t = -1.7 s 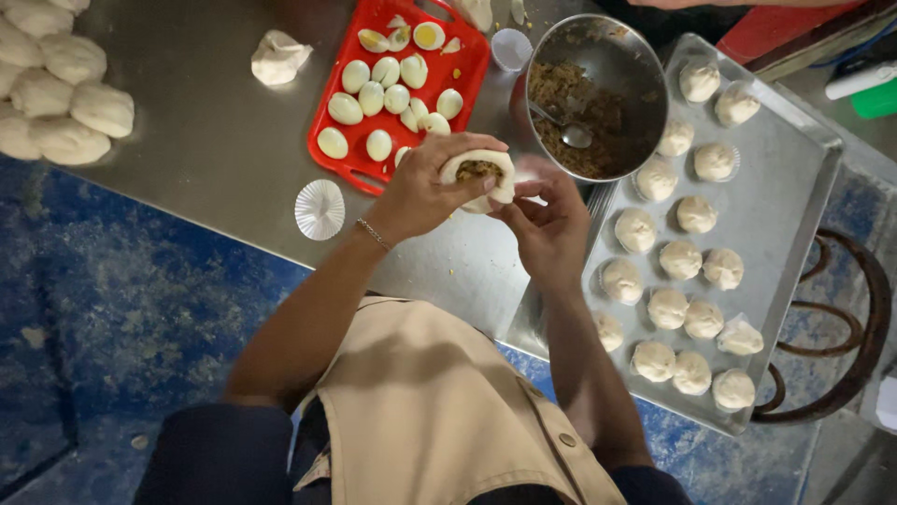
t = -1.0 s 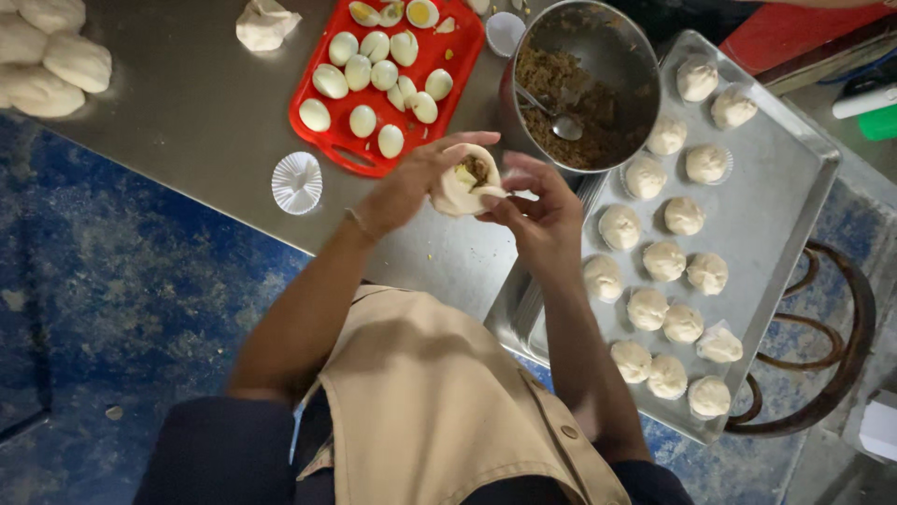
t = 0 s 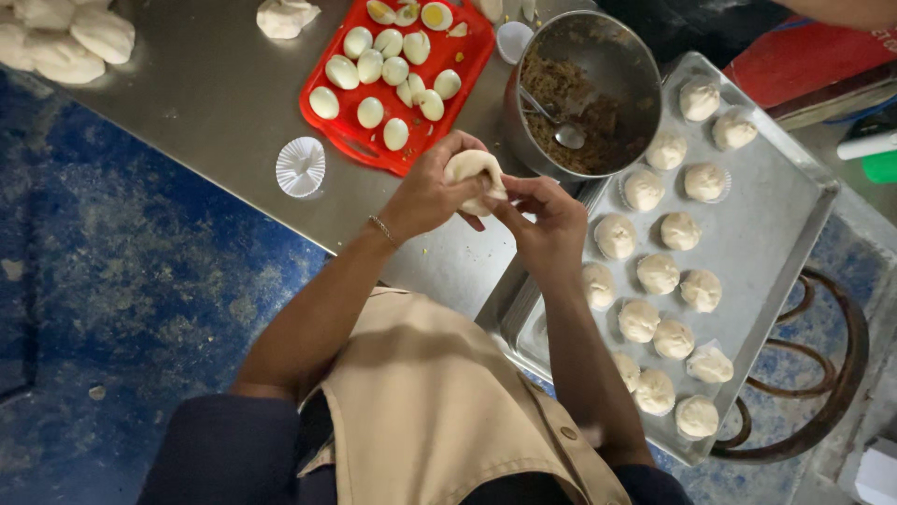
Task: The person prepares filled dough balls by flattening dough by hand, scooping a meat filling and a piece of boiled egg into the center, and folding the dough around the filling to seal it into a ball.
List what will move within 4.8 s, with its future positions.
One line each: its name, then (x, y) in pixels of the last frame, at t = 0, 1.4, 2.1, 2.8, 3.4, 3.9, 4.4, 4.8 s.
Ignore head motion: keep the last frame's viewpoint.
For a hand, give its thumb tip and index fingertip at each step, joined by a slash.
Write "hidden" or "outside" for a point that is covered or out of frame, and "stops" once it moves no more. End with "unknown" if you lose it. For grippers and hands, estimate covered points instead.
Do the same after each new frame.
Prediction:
filled dough bun: (475, 181) (467, 181) (475, 172) (478, 189) (474, 187) (456, 201) (408, 243) (286, 162)
left hand: (489, 182)/(486, 159) (445, 147)/(481, 149) (456, 106)/(498, 141) (472, 139)/(504, 166) (464, 132)/(502, 166) (455, 131)/(497, 173) (413, 170)/(456, 199) (268, 227)/(292, 226)
right hand: (493, 201)/(501, 174) (489, 201)/(501, 183) (491, 191)/(505, 148) (500, 209)/(511, 179) (497, 201)/(512, 178) (476, 214)/(486, 174) (417, 271)/(403, 226) (332, 187)/(316, 161)

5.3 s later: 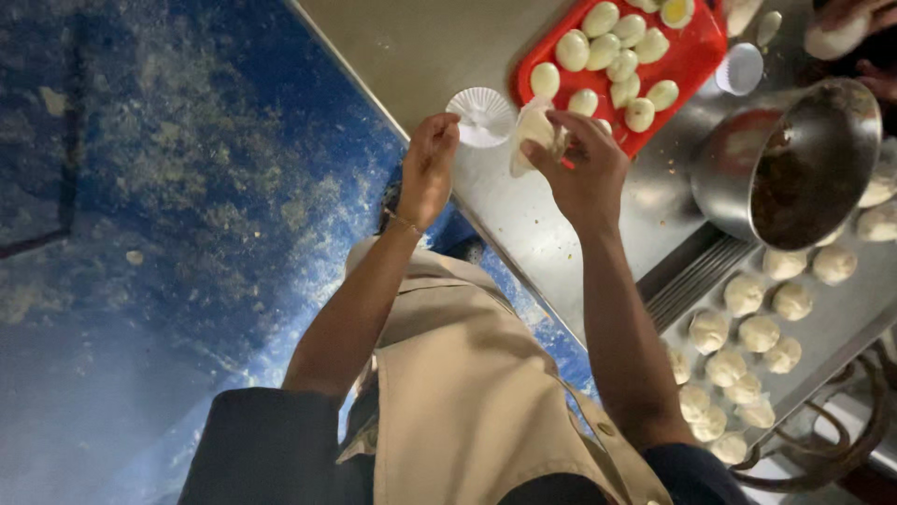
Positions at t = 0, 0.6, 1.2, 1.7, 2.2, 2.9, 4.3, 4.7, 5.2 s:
filled dough bun: (541, 136) (558, 182) (599, 396) (832, 454) outside hidden hidden hidden hidden
white fluted paper liner: (530, 136) (535, 174) (591, 385) hidden hidden hidden hidden hidden hidden
plain dough ball: (568, 70) (568, 70) (568, 70) (568, 70) (568, 70) (568, 70) outside (402, 33) (499, 58)
left hand: (453, 131)/(458, 120) (512, 123)/(562, 145) (571, 332)/(587, 357) (736, 369)/(717, 362) (649, 335)/(636, 334) (556, 212)/(546, 168) (434, 51)/(429, 30) (433, 92)/(406, 66) (496, 101)/(511, 75)
right hand: (525, 152)/(549, 118) (542, 240)/(644, 184) (572, 419)/(591, 365) (797, 440)/(840, 442) (696, 442)/(726, 442) (793, 358)/(842, 359) outside outside outside

